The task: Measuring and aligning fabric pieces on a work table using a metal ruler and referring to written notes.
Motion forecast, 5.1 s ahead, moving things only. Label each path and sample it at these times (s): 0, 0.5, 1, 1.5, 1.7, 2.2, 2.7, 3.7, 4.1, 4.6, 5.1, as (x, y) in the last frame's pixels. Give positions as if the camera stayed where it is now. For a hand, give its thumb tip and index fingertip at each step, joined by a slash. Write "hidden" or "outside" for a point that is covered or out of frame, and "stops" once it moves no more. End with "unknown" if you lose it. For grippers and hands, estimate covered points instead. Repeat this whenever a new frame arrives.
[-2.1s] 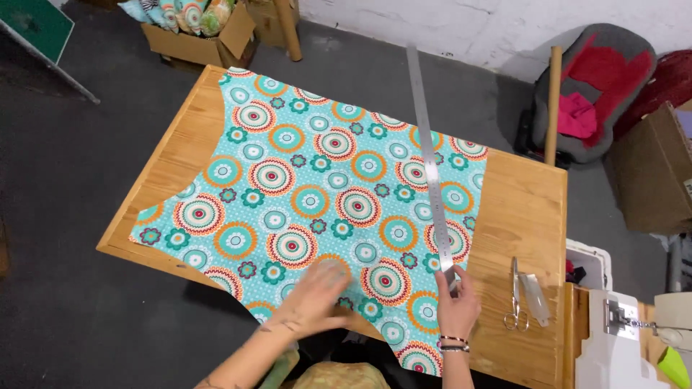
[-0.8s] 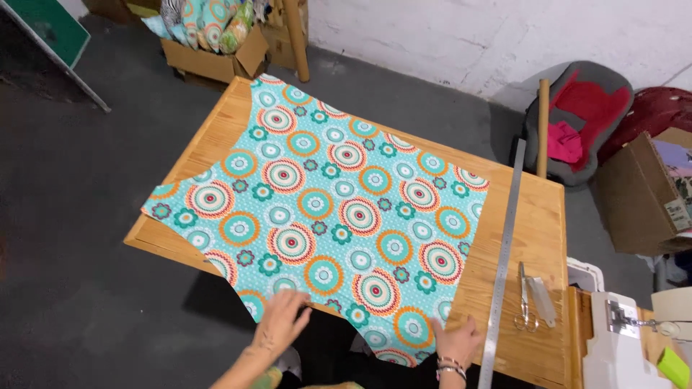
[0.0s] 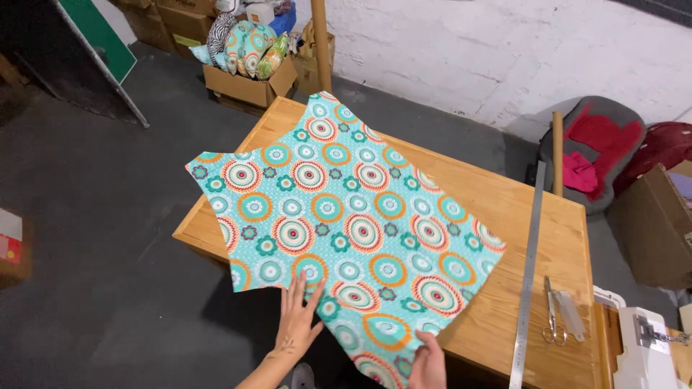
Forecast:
turquoise patterned fabric piece: (341, 227) (376, 245) (342, 212) (353, 205) (353, 205) (351, 215) (347, 212) (366, 204) (364, 203) (372, 195) (378, 193)
left hand: (318, 322)/(325, 281) (337, 296)/(341, 277) (293, 221)/(275, 234) (280, 235)/(275, 245) (287, 236)/(279, 236) (274, 247)/(261, 254) (273, 245)/(258, 247) (377, 243)/(373, 224) (416, 267)/(410, 235) (420, 268)/(418, 230) (425, 265)/(428, 243)
right hand: (415, 328)/(409, 315) (432, 369)/(445, 347) (450, 259)/(447, 257) (451, 255)/(447, 262) (447, 265)/(447, 264) (456, 272)/(460, 281) (455, 267)/(460, 278) (428, 256)/(440, 242) (414, 260)/(434, 242) (419, 260)/(442, 243) (431, 261)/(447, 247)

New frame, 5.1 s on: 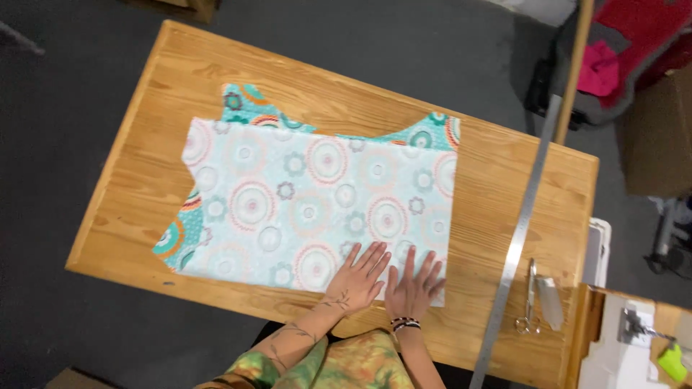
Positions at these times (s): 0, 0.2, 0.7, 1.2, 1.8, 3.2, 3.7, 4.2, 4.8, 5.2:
turquoise patterned fabric piece: (316, 200) (337, 164) stops
lime green handwritten note: (670, 359) (670, 359) (670, 359) (670, 359) (670, 359) (670, 359) outside outside outside outside
left hand: (382, 280)/(387, 252) (317, 271)/(315, 239) (247, 258)/(237, 228) (249, 258)/(240, 227) (252, 251)/(243, 221) unknown
right hand: (391, 268)/(412, 247) (390, 270)/(413, 248) (381, 264)/(403, 242) (292, 278)/(291, 250) (397, 292)/(430, 271) (691, 381)/outside outside outside outside outside

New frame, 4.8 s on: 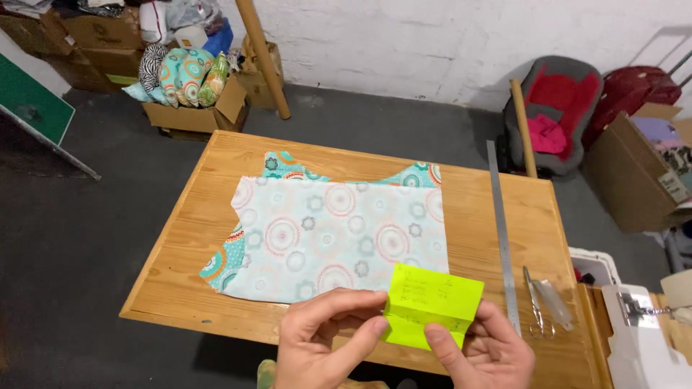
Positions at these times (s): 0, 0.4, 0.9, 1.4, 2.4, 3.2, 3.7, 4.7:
lime green handwritten note: (431, 307) (401, 299) (415, 307) (400, 297) (364, 295) (390, 340) (369, 313) (332, 307)
left hand: (384, 323)/(384, 298) (352, 321)/(350, 296) (373, 335)/(381, 308) (359, 328)/(367, 297) (340, 310)/(352, 279) (350, 341)/(362, 344) (345, 341)/(359, 344) (307, 330)/(321, 342)
right hand: (429, 328)/(449, 300) (405, 320)/(421, 294) (413, 324)/(426, 298) (403, 330)/(427, 291) (390, 329)/(401, 312) (425, 333)/(411, 342) (373, 369)/(389, 328) (473, 347)/(483, 339)

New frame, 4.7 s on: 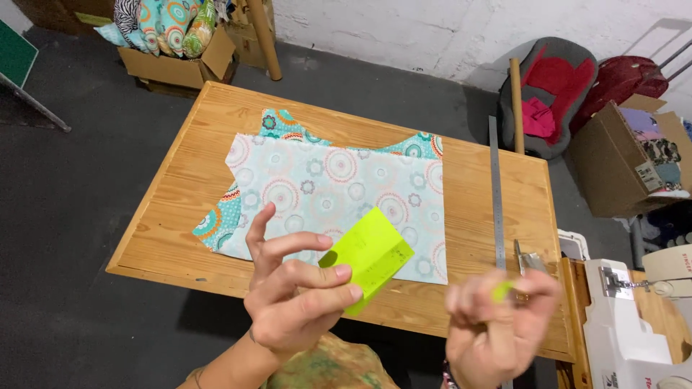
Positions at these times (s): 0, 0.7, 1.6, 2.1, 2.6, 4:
lime green handwritten note: (368, 259) (418, 281) (403, 280) (377, 299) (373, 297) (363, 291)
crumpled green paper scrap: (501, 292) hidden (449, 285) hidden hidden hidden
left hand: (343, 281)/(355, 293) (373, 269)/(379, 272) (384, 270)/(378, 263) (362, 257)/(375, 244) (369, 264)/(366, 249) (349, 263)/(353, 245)
right hand: (503, 302)/(514, 295) (426, 286)/(421, 309) (416, 291)/(436, 270) (422, 278)/(422, 312) (419, 281)/(416, 314) (421, 270)/(406, 279)

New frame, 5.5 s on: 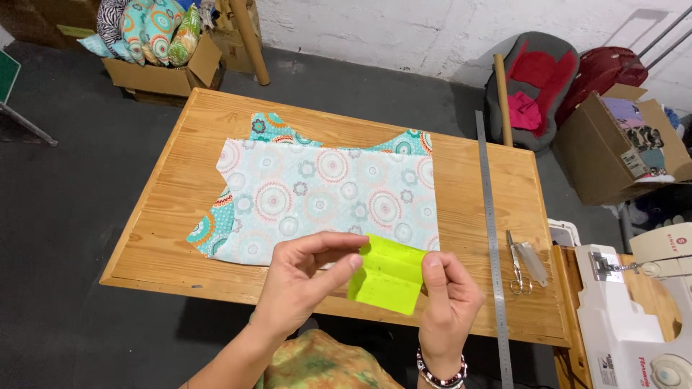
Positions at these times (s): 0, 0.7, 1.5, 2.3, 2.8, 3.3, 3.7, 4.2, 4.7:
turquoise patterned fabric piece: (321, 198) (321, 198) (324, 208) (289, 166) (337, 217) (313, 235) (304, 226) (288, 219) (290, 223)
long metal ruler: (492, 236) (492, 236) (492, 236) (492, 236) (467, 221) (431, 200) (346, 226) (367, 224) (375, 223)
lime green handwritten note: (387, 274) (461, 256) (540, 262) stops
left hand: (360, 262)/(365, 242) (336, 261)/(341, 257) (353, 197)/(350, 169) (314, 165)/(316, 166) (421, 308)/(439, 299) (339, 277)/(333, 226) (342, 257)/(313, 213) (334, 240)/(319, 205) (329, 236)/(317, 207)
right hand: (433, 259)/(420, 280) (494, 249)/(478, 260) (526, 272)/(532, 279) unknown

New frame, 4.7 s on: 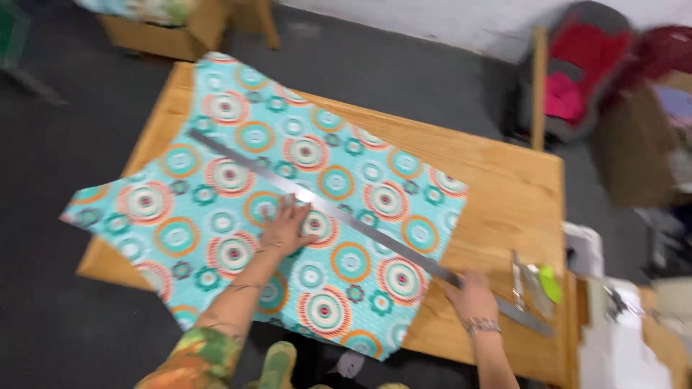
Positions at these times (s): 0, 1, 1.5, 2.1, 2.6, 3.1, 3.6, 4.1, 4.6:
long metal ruler: (368, 230) (355, 224) (337, 215) (356, 225) (363, 235) stops
lime green handwritten note: (549, 284) (549, 284) (549, 284) (549, 284) (549, 284) (530, 254) (469, 369) outside outside
left hand: (319, 237)/(309, 203) (322, 240)/(303, 199) (359, 329)/(359, 295) (356, 346)/(349, 321) (376, 352)/(371, 329) (397, 360)/(394, 334) outside/(448, 344) outside/(404, 361) outside/(349, 339)
right hand: (440, 287)/(458, 275) (466, 304)/(481, 289) (526, 313)/(525, 312) (528, 329)/(529, 334) (525, 306)/(535, 307) (546, 270)/(541, 268) (489, 356)/(486, 347) (466, 378)/(454, 368) (437, 373)/(434, 345)

